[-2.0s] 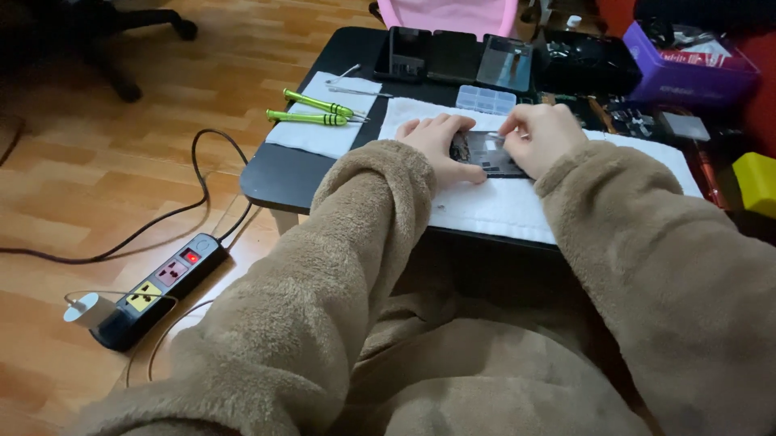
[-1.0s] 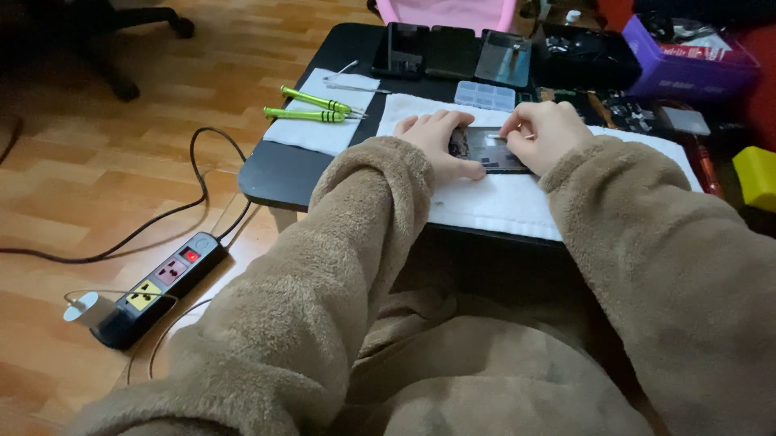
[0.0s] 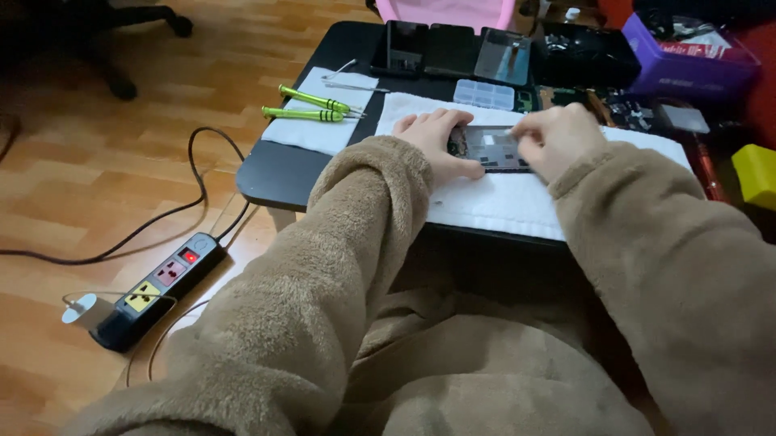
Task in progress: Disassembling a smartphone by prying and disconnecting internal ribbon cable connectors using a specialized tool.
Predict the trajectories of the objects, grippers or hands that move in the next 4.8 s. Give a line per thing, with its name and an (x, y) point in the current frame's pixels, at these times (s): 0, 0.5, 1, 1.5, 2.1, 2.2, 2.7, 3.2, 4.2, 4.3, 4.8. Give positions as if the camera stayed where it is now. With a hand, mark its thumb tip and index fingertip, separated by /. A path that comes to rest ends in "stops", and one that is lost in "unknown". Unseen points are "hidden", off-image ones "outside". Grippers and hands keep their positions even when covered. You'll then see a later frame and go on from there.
small white-tipped swab tool: (512, 133) (508, 133) (511, 132) (513, 132) (505, 144) (507, 139) (514, 148) (528, 128) (540, 150) (538, 136) (541, 144)
right hand: (528, 138)/(510, 135) (522, 137)/(506, 135) (525, 137)/(509, 134) (526, 132)/(511, 131) (515, 154)/(502, 149) (521, 149)/(508, 145) (530, 154)/(516, 149) (540, 135)/(527, 133) (554, 151)/(545, 152) (555, 143)/(543, 141) (553, 146)/(543, 151)

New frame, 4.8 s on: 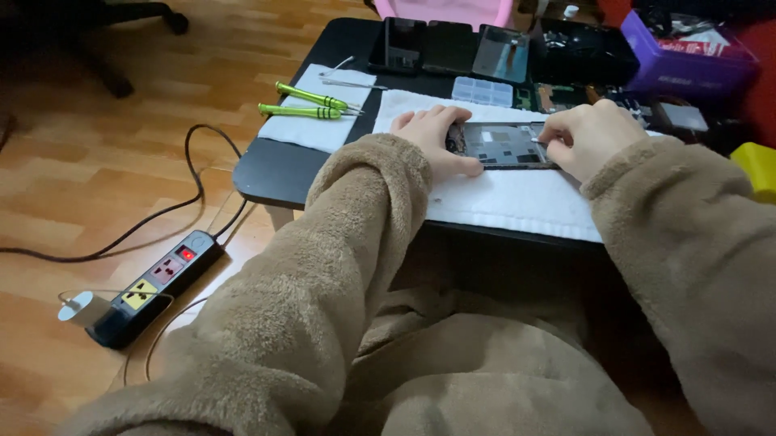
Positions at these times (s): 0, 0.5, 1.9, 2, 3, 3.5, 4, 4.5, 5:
small white-tipped swab tool: (540, 140) (538, 150) (512, 142) (505, 144) (480, 147) (482, 147) (502, 149) (518, 153) (543, 152)
right hand: (552, 142)/(541, 147) (550, 151)/(538, 154) (526, 148)/(513, 146) (516, 150)/(506, 146) (497, 147)/(481, 149) (498, 149)/(484, 149) (518, 150)/(505, 148) (534, 153)/(521, 152) (556, 150)/(547, 161)

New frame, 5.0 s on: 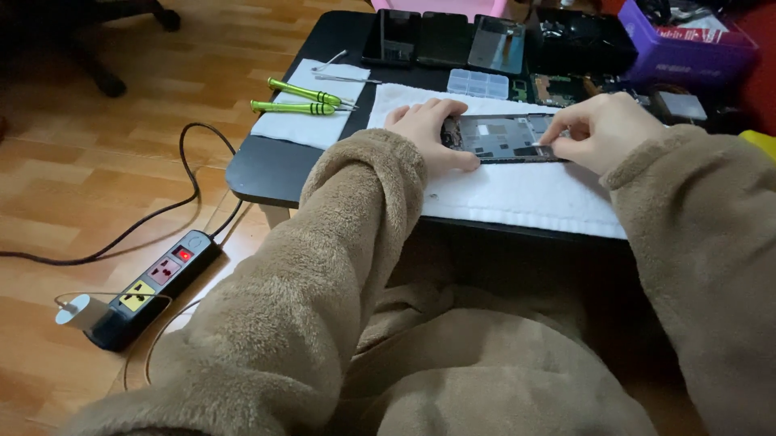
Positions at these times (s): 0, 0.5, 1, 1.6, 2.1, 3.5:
small white-tipped swab tool: (541, 144) (539, 148) (508, 153) (489, 150) (481, 151) (584, 121)
left hand: (476, 163)/(467, 113) (476, 161)/(467, 112) (477, 163)/(464, 107) (478, 163)/(464, 108) (481, 162)/(465, 106) (501, 157)/(482, 109)
right hand: (554, 142)/(545, 153) (552, 145)/(542, 157) (524, 153)/(506, 152) (506, 145)/(490, 147) (496, 149)/(481, 151) (586, 122)/(576, 116)

